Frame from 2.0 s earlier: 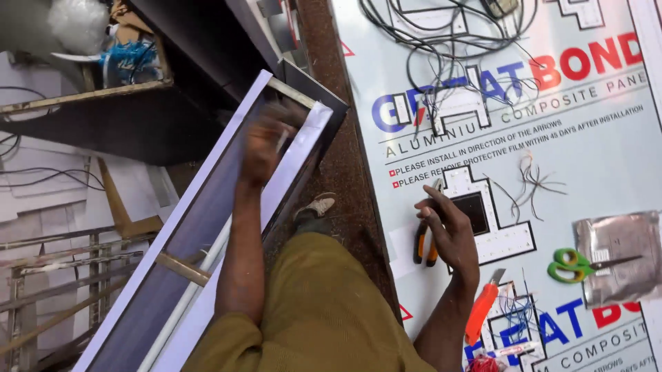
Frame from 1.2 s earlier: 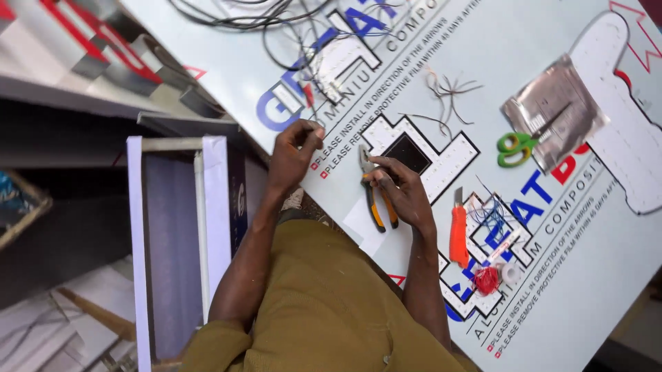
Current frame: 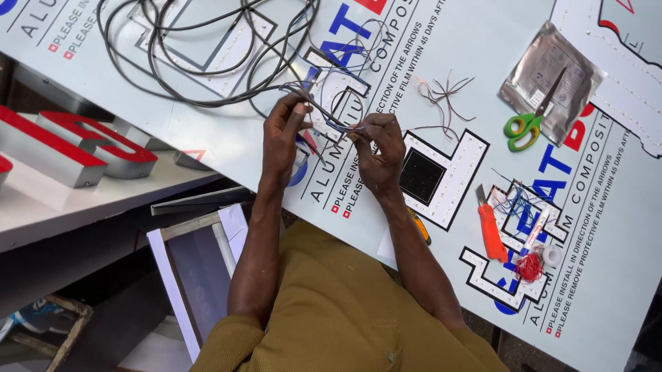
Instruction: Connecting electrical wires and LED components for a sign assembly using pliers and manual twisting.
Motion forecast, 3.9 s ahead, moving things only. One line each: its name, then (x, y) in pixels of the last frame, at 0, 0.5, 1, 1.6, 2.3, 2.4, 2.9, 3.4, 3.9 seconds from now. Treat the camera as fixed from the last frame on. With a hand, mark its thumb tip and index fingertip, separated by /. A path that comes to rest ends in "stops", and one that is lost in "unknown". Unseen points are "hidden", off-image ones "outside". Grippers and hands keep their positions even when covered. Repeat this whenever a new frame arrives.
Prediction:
thin blue and brown wire pair: (341, 62) (341, 62) (341, 62) (341, 62) (369, 64) (373, 70) (352, 113) (376, 118) (419, 169)
left hand: (300, 102)/(308, 99) (281, 99)/(287, 100) (287, 109)/(292, 104) (278, 91)/(282, 89) (360, 87)/(363, 78) (369, 87)/(371, 83) (282, 100)/(289, 105) (216, 52)/(223, 47) (466, 201)/(476, 183)
right hand: (350, 130)/(349, 131) (370, 125)/(369, 134) (369, 129)/(369, 119) (383, 155)/(369, 128) (380, 122)/(377, 110) (385, 118)/(376, 109) (439, 122)/(433, 134) (557, 195)/(547, 199) (443, 199)/(421, 202)

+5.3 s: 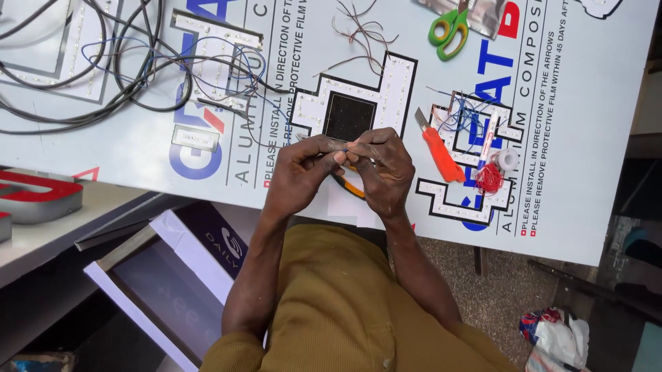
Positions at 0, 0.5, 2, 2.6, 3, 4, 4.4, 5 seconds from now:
orange and black pliers: (350, 186) (350, 186) (350, 186) (323, 152) (337, 146) (327, 145) stops
thin blue and brown wire pair: (259, 129) (269, 145) (309, 142) (285, 117) (286, 114) (278, 124) (273, 131) (283, 125)
left hand: (345, 151)/(351, 150) (345, 153)/(348, 153) (317, 143)/(317, 151) (294, 117)/(300, 125) (308, 114)/(315, 121) (307, 130)/(309, 137) (304, 139)/(304, 143) (313, 135)/(313, 145)
right hand: (352, 151)/(349, 146) (364, 140)/(361, 141) (420, 83)/(422, 82) (330, 172)/(331, 140) (338, 170)/(330, 134) (327, 171)/(324, 126) (322, 164)/(320, 125) (311, 157)/(319, 157)

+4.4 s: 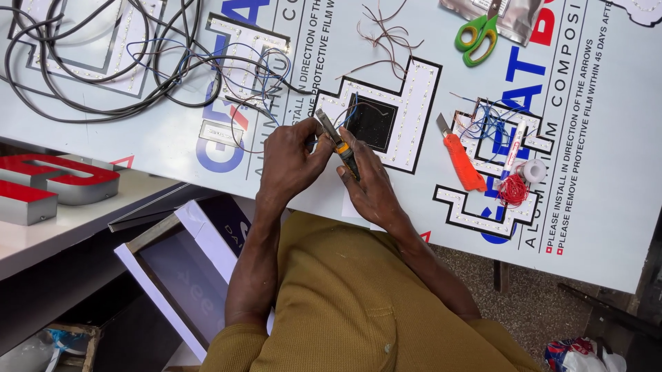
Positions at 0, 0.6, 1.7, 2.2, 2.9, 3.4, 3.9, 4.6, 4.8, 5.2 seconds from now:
orange and black pliers: (342, 149) (347, 145) (359, 161) (377, 171) (387, 154) (454, 133) (471, 122) (448, 111) (394, 135) (362, 146)
thin blue and brown wire pair: (295, 129) (304, 124) (295, 132) (259, 105) (288, 138) (326, 157) (330, 146) (300, 118) (282, 105) (305, 122)
left hand: (324, 139)/(324, 143) (333, 135)/(333, 145) (349, 170)/(353, 179) (304, 134)/(309, 141) (337, 167)/(340, 135) (342, 157)/(341, 163) (328, 151)/(331, 153) (309, 124)/(315, 127) (297, 120)/(306, 116) (345, 135)/(343, 94)
right hand: (341, 164)/(340, 126) (331, 157)/(338, 158) (345, 153)/(356, 138) (393, 186)/(380, 164) (361, 170)/(364, 149) (419, 131)/(434, 117) (443, 115)/(460, 104) (434, 101)/(436, 89) (380, 140)/(377, 122) (343, 154)/(343, 127)

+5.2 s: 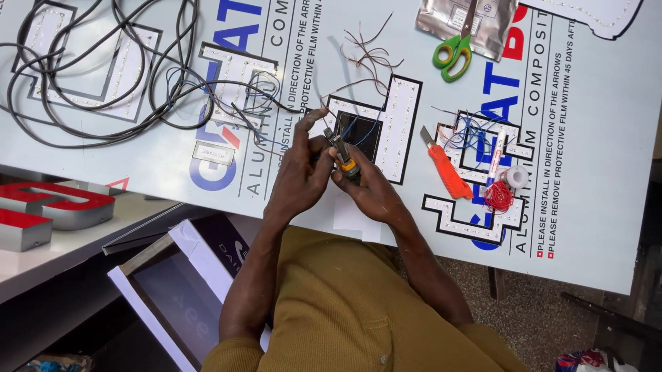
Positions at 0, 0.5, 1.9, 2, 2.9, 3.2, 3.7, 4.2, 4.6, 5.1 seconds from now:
orange and black pliers: (345, 160) (339, 161) (341, 174) (341, 173) (339, 171) (333, 173) (352, 168) (378, 157) (381, 182) (371, 188)
thin blue and brown wire pair: (290, 139) (294, 139) (295, 152) (296, 152) (282, 149) (279, 149) (282, 144) (280, 122) (279, 146) (288, 157)
left hand: (328, 151)/(324, 113) (326, 159)/(330, 98) (329, 166)/(326, 171) (328, 165)/(324, 170) (325, 179)/(325, 184) (320, 180)/(325, 184) (333, 167)/(336, 174) (321, 135)/(322, 143) (337, 151)/(338, 158) (354, 157)/(353, 163)
right hand: (328, 169)/(327, 144) (327, 172)/(331, 140) (329, 180)/(329, 156) (329, 177)/(331, 172) (328, 161)/(328, 134) (326, 164)/(328, 137) (354, 173)/(356, 162) (398, 173)/(381, 142) (410, 191)/(384, 170) (396, 200)/(371, 177)

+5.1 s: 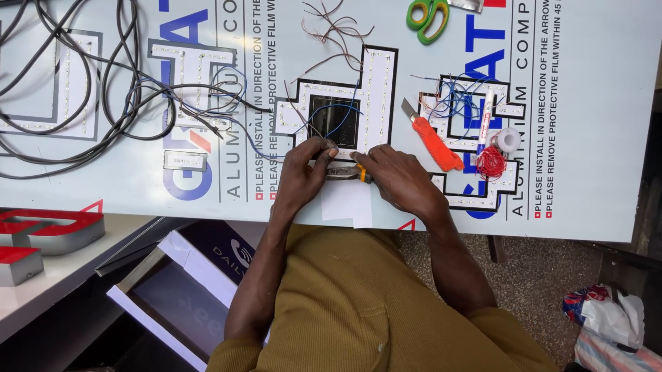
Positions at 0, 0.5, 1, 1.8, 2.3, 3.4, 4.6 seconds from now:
orange and black pliers: (358, 173) (363, 151) (312, 154) (324, 155) (351, 138) (397, 101) (301, 158)
thin blue and brown wire pair: (264, 155) (236, 155) (238, 160) (249, 173) (273, 174) (253, 146) (240, 145)
left hand: (333, 145)/(334, 151) (294, 132)/(295, 139) (297, 153)/(296, 152) (300, 186)/(286, 144) (292, 177)/(291, 175) (272, 155)/(283, 152) (282, 167)/(248, 103)
right hand: (385, 182)/(356, 162) (372, 168)/(358, 142) (327, 167)/(309, 144) (301, 177)/(301, 157) (328, 147)/(331, 131) (379, 97)/(383, 84) (295, 175)/(291, 140)

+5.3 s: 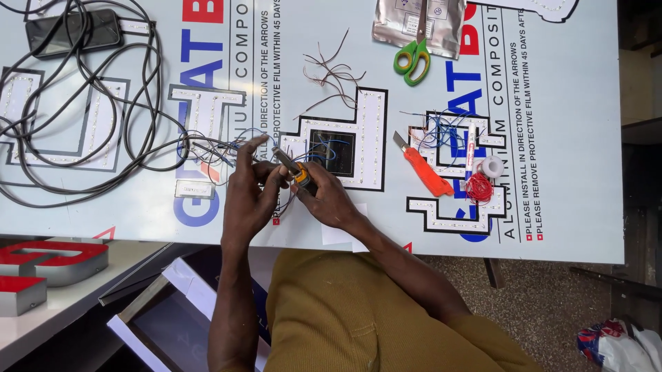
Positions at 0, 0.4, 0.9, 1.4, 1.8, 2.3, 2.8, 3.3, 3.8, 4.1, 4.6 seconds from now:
orange and black pliers: (298, 175) (306, 176) (311, 180) (307, 186) (308, 192) (325, 192) (334, 168) (400, 131) (398, 126) (396, 125) (328, 168)
thin blue and brown wire pair: (253, 160) (265, 160) (271, 171) (250, 178) (239, 172) (234, 159) (254, 181) (279, 180) (274, 181) (271, 175) (234, 149)
left hand: (282, 170)/(270, 140) (295, 168)/(296, 179) (302, 181)/(298, 196) (294, 196)/(297, 204) (290, 175)/(295, 183) (268, 162)/(273, 168) (301, 193)/(300, 164) (274, 182)/(279, 188) (268, 186)/(274, 192) (266, 181)/(269, 188) (233, 157)/(235, 160)
right hand: (295, 187)/(294, 171) (295, 181)/(301, 182) (296, 182)/(302, 165) (293, 180)/(296, 158) (307, 191)/(312, 183) (352, 192)/(326, 177) (308, 193)/(312, 174) (371, 133)/(383, 120) (371, 127)/(383, 115) (370, 124)/(381, 113) (315, 176)/(316, 164)

